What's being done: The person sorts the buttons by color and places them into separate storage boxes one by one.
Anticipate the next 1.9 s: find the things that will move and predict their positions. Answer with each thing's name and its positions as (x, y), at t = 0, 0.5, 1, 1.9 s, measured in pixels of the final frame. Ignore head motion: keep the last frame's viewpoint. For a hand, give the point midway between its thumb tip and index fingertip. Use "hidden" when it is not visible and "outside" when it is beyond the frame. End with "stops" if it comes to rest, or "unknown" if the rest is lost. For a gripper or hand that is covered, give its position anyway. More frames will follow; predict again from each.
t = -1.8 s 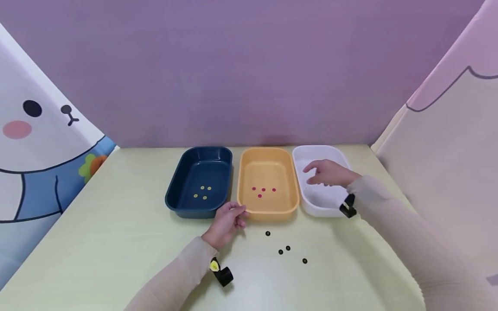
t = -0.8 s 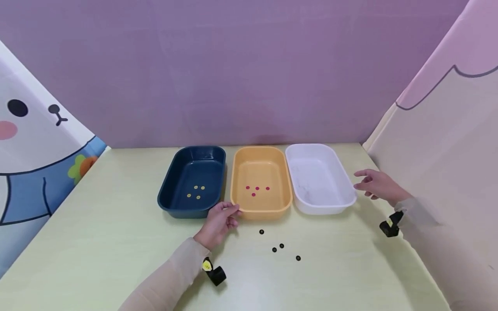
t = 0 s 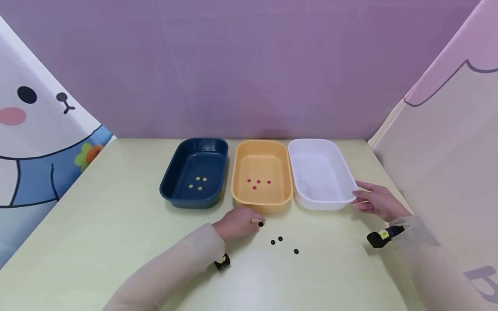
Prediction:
small black button: (261, 224) (261, 225) (281, 210) (304, 170)
left hand: (260, 226) (259, 229) (277, 211) (302, 171)

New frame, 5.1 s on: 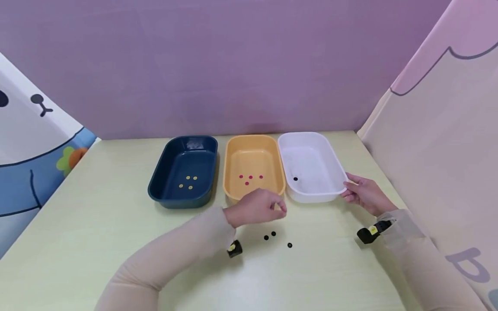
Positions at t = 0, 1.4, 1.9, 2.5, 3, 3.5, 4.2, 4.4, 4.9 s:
small black button: (266, 238) (265, 236) (264, 232) (285, 193) (295, 167) (294, 168) (299, 169) (301, 169) (297, 183)

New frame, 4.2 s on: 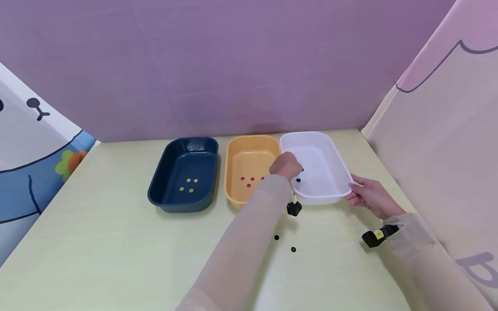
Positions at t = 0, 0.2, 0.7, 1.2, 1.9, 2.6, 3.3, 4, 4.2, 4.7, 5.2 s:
small black button: (302, 170) (305, 170) (300, 184) stops
small black button: (276, 238) (276, 238) (276, 238) (276, 238) (276, 238) (276, 238) (277, 241) (277, 241) (280, 236) (293, 205) (300, 199)
left hand: (296, 169) (300, 168) (303, 168) (313, 208) (275, 232) (273, 238) (276, 243) (275, 240) (277, 235) (290, 206) (297, 199)

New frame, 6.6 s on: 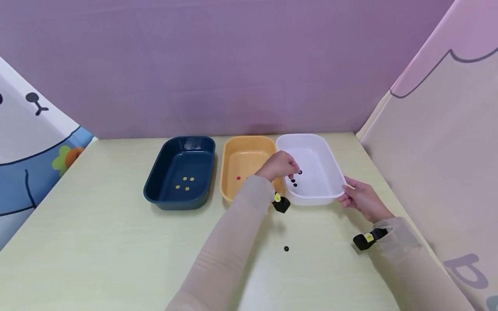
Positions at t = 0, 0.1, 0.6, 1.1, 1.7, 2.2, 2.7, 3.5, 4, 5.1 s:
small black button: (300, 172) (300, 174) (298, 173) (299, 168) (300, 172) (300, 171) (305, 171) (304, 179) (304, 185) (304, 185)
left hand: (297, 173) (297, 174) (296, 173) (295, 168) (295, 173) (296, 172) (303, 171) (308, 186) (301, 229) (286, 253)

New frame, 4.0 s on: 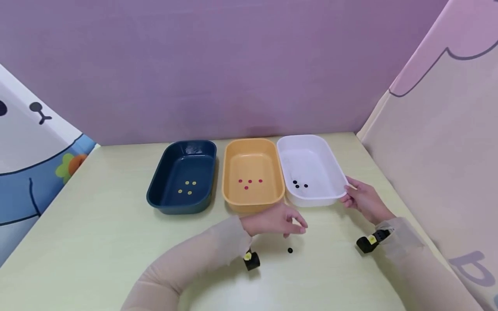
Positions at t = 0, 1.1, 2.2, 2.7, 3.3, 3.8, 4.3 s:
small black button: (290, 251) (290, 251) (292, 243) (305, 204) (308, 183) (298, 178) (294, 174)
left hand: (304, 230) (290, 254) (292, 243) (303, 206) (304, 183) (294, 179) (290, 174)

